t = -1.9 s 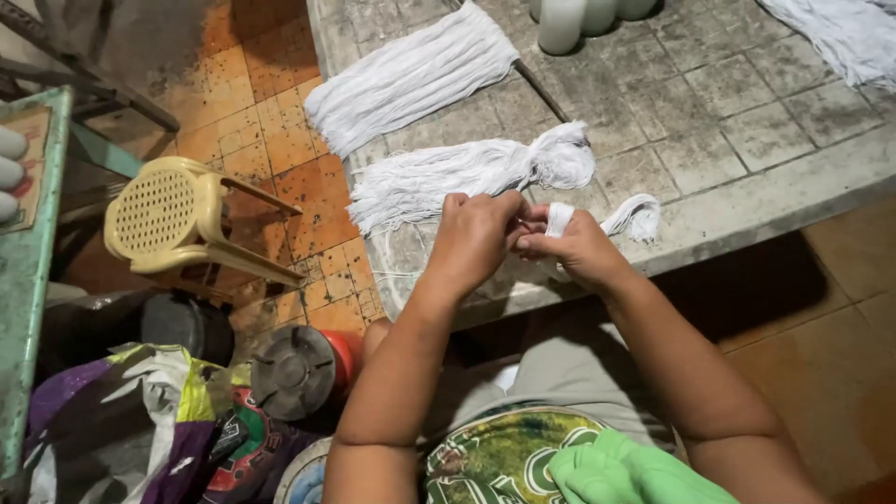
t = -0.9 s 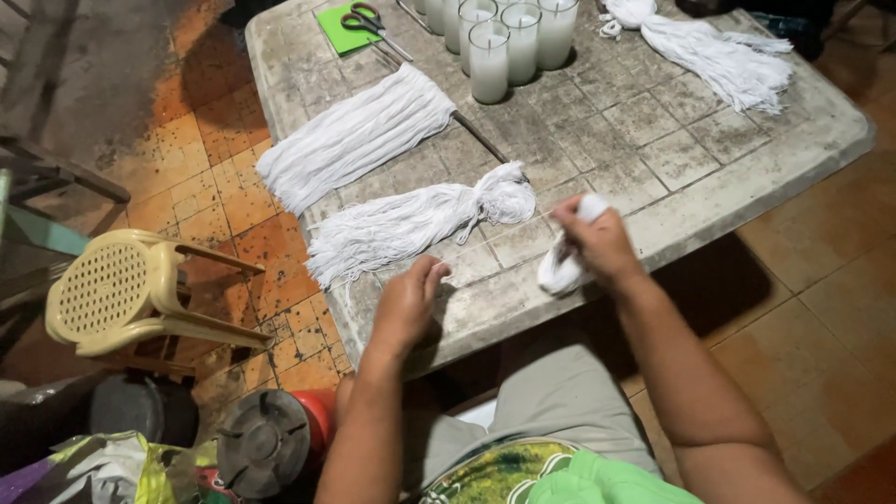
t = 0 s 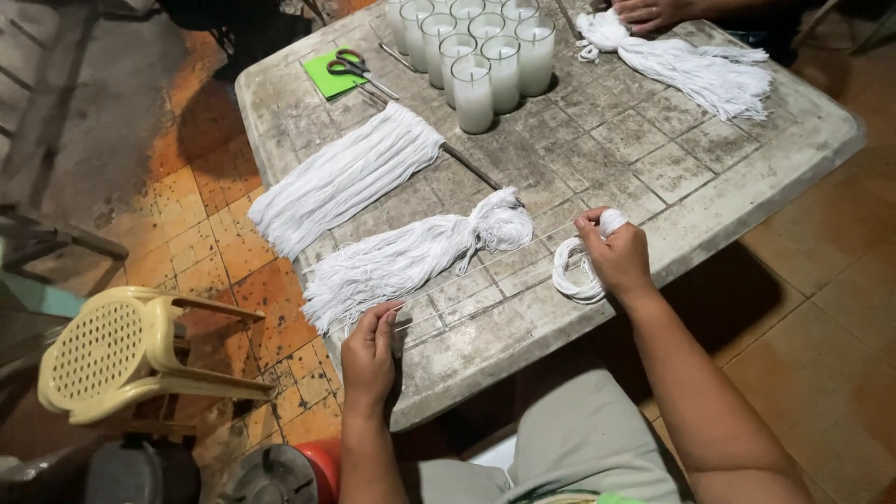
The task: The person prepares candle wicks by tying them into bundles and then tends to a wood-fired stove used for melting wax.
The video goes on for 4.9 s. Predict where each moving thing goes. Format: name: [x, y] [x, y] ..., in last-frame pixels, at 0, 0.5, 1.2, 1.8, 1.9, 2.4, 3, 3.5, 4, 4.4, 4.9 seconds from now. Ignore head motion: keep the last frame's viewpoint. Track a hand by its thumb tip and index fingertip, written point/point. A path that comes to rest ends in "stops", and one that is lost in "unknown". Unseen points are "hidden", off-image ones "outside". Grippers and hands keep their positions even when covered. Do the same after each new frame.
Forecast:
thin white wick string: [484, 290] [483, 294] [485, 288] [482, 288] [482, 289] [501, 274] [498, 277] [511, 288] [504, 294] [485, 298] [490, 296]
left hand: [389, 314]/[401, 302] [389, 317]/[400, 308] [392, 309]/[402, 302] [391, 311]/[401, 303] [391, 311]/[401, 303] [395, 313]/[405, 303] [396, 319]/[403, 317] [409, 313]/[411, 310] [396, 318]/[397, 326] [375, 345]/[375, 352] [368, 339]/[380, 342]
right hand: [579, 228]/[579, 229] [577, 229]/[578, 229] [576, 225]/[576, 226] [575, 225]/[575, 227] [576, 226]/[575, 229] [618, 195]/[615, 198] [599, 203]/[597, 204] [597, 203]/[607, 208] [599, 198]/[608, 213] [574, 222]/[582, 230] [577, 220]/[588, 227]

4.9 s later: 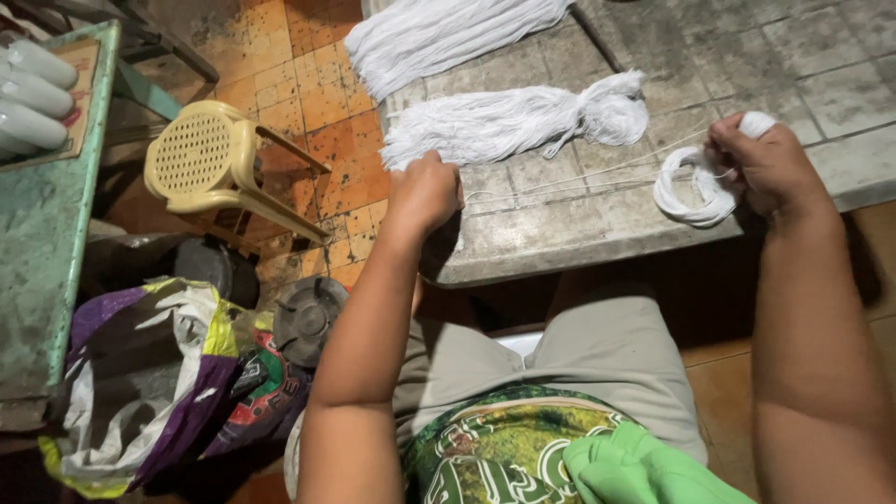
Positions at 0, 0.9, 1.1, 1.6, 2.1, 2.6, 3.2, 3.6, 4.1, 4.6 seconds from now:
small hank of white wicks: [697, 188] [685, 178] [668, 177] [660, 179] [642, 202] [641, 200] [645, 192] [754, 191] [730, 180] [711, 171]
thin white wick string: [581, 185] [556, 202] [560, 206] [553, 220] [548, 216] [558, 207] [590, 209] [664, 190] hidden hidden
left hand: [444, 194]/[454, 201] [569, 190]/[582, 161] [571, 205]/[578, 173] [552, 216]/[550, 209] [544, 206]/[542, 203] [554, 205]/[553, 206] [579, 210]/[577, 200] [564, 215]/[569, 198] [576, 119]/[582, 106] [576, 124]/[579, 112]
right hand: [713, 126]/[723, 137] [565, 217]/[582, 196] [566, 210]/[567, 204] [573, 204]/[568, 208] [552, 224]/[557, 220] [569, 202]/[575, 197] [622, 191]/[601, 195] outside/[886, 124] [636, 120]/[636, 110] [590, 136]/[604, 126]

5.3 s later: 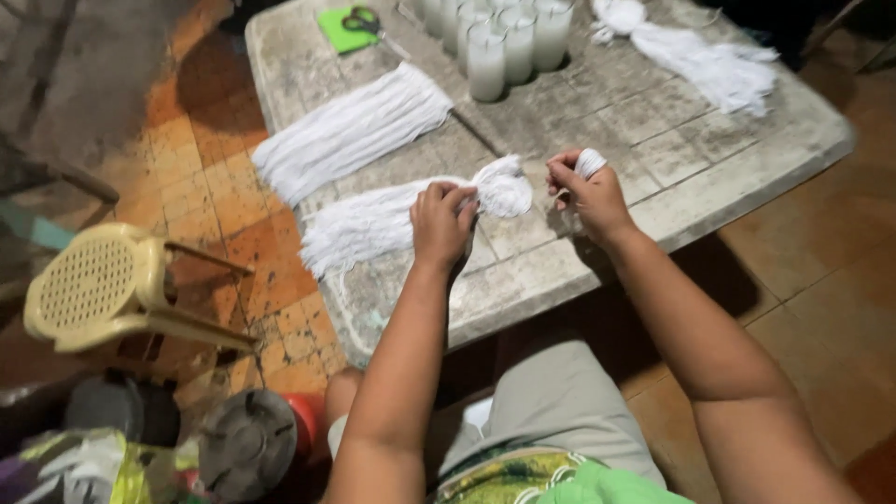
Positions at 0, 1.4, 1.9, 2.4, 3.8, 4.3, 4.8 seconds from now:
small hank of white wicks: [588, 168] [733, 143] [481, 140] stops
thin white wick string: [525, 182] [621, 133] hidden hidden [440, 194] [433, 190] [433, 188]
left hand: [474, 208]/[473, 195] [472, 213]/[470, 195] [369, 140]/[386, 132] [425, 143]/[432, 133] [392, 152]/[395, 163] [427, 161]/[427, 170] [425, 160]/[425, 169]
right hand: [548, 168]/[550, 168] [796, 18]/[792, 37] [411, 118]/[420, 126] [427, 167]/[425, 170] [434, 138]/[434, 151] [428, 140]/[427, 153] [427, 140]/[425, 153]

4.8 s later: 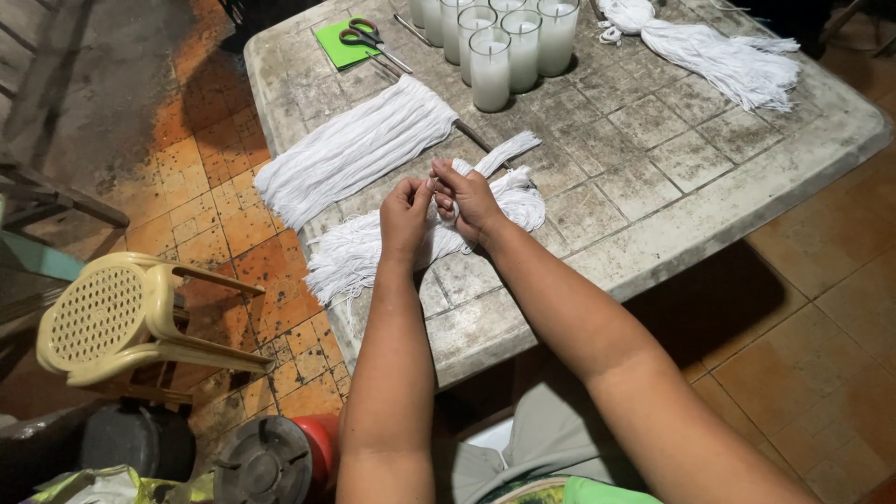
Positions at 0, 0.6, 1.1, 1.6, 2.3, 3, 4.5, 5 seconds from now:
small hank of white wicks: [493, 160] [493, 160] [492, 160] [493, 173] [577, 212] [580, 222] stops
thin white wick string: [441, 210] [441, 212] [441, 213] [424, 261] [509, 268] [534, 269] [521, 272] [500, 280]
left hand: [431, 181]/[432, 190] [432, 181]/[433, 190] [431, 181]/[431, 191] [332, 213]/[343, 233] [397, 308]/[398, 308] [523, 236]/[528, 241] [403, 319]/[401, 326] [372, 349]/[366, 359]
right hand: [433, 162]/[432, 174] [433, 160]/[432, 174] [435, 159]/[434, 172] [503, 145]/[502, 155] [613, 175]/[617, 189] [578, 179]/[587, 187] [616, 183]/[617, 167] [597, 199]/[590, 182]

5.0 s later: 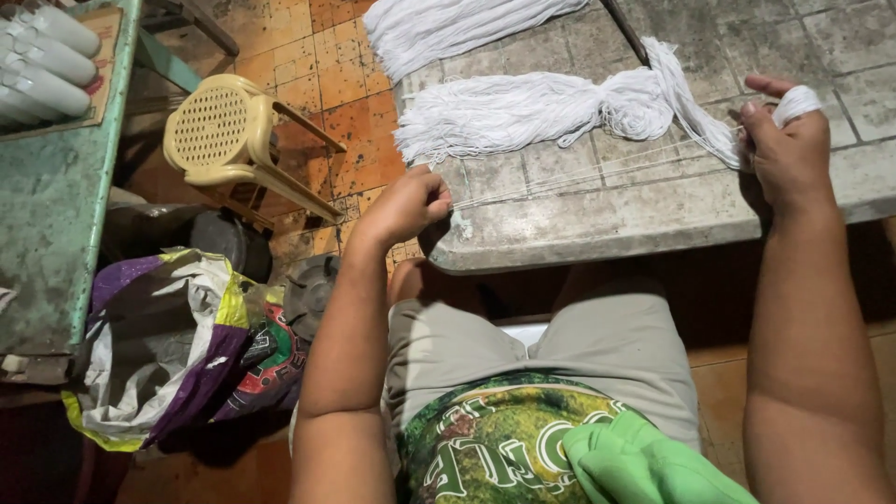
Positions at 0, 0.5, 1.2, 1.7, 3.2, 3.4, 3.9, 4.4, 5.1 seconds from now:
small hank of white wicks: [707, 129] [700, 121] [654, 48] [651, 108] [661, 151] [664, 154] [726, 124] [605, 94] [584, 115]
thin white wick string: [595, 171] [607, 158] [587, 103] [558, 145] [566, 150] [568, 149] [626, 103] [541, 115] [522, 122]
left hand: [447, 204]/[439, 211] [435, 189]/[436, 203] [574, 88]/[589, 50] [491, 143]/[483, 149] [443, 180]/[432, 190] [438, 184]/[434, 191] [438, 171]/[438, 161] [543, 113]/[544, 94] [518, 101]/[516, 94]
right hand: [746, 106]/[747, 82] [785, 71]/[775, 55] [609, 91]/[587, 76] [636, 98]/[641, 101] [703, 82]/[707, 99] [707, 81]/[711, 99] [796, 26]/[806, 22] [541, 97]/[544, 89] [532, 115]/[532, 121]

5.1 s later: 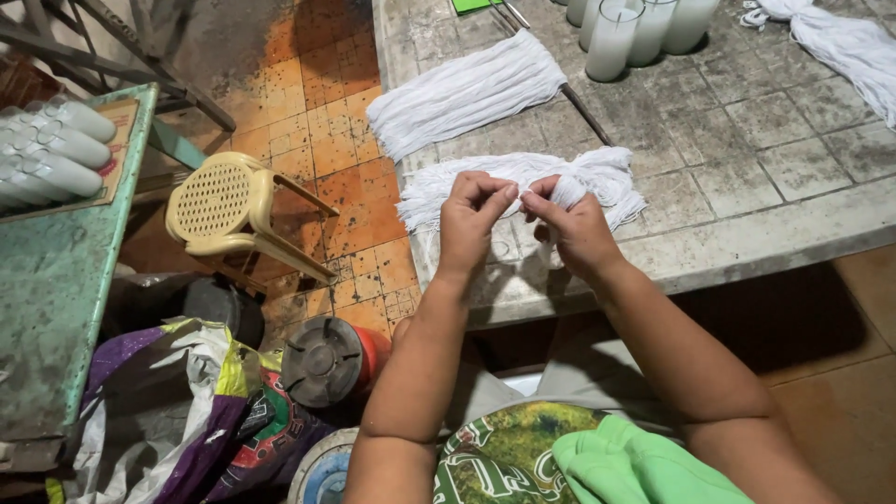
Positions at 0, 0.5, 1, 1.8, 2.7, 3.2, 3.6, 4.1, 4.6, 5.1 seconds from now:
small hank of white wicks: [567, 196] [588, 191] [572, 211] [813, 204] [895, 170] [613, 257] [673, 263] [694, 259] [699, 267] [705, 256]
thin white wick string: [518, 203] [532, 199] [543, 194] hidden hidden hidden hidden hidden hidden hidden
thin white wick string: hidden hidden hidden hidden [727, 161] [671, 184] [569, 227] [594, 225] [559, 227] [577, 216]
left hand: [514, 188]/[512, 183] [527, 199]/[524, 194] [537, 199]/[533, 190] [532, 192]/[535, 183] [545, 202]/[542, 185] [603, 220]/[605, 180] [432, 224]/[430, 228] [492, 245]/[485, 246] [442, 233]/[443, 241] [443, 227]/[437, 227]
right hand: [525, 197]/[525, 200] [537, 189]/[537, 187] [564, 184]/[559, 197] outside outside [591, 222]/[588, 223] [691, 187]/[702, 190] [701, 182]/[710, 186] [663, 209]/[671, 211] [736, 196]/[727, 194]

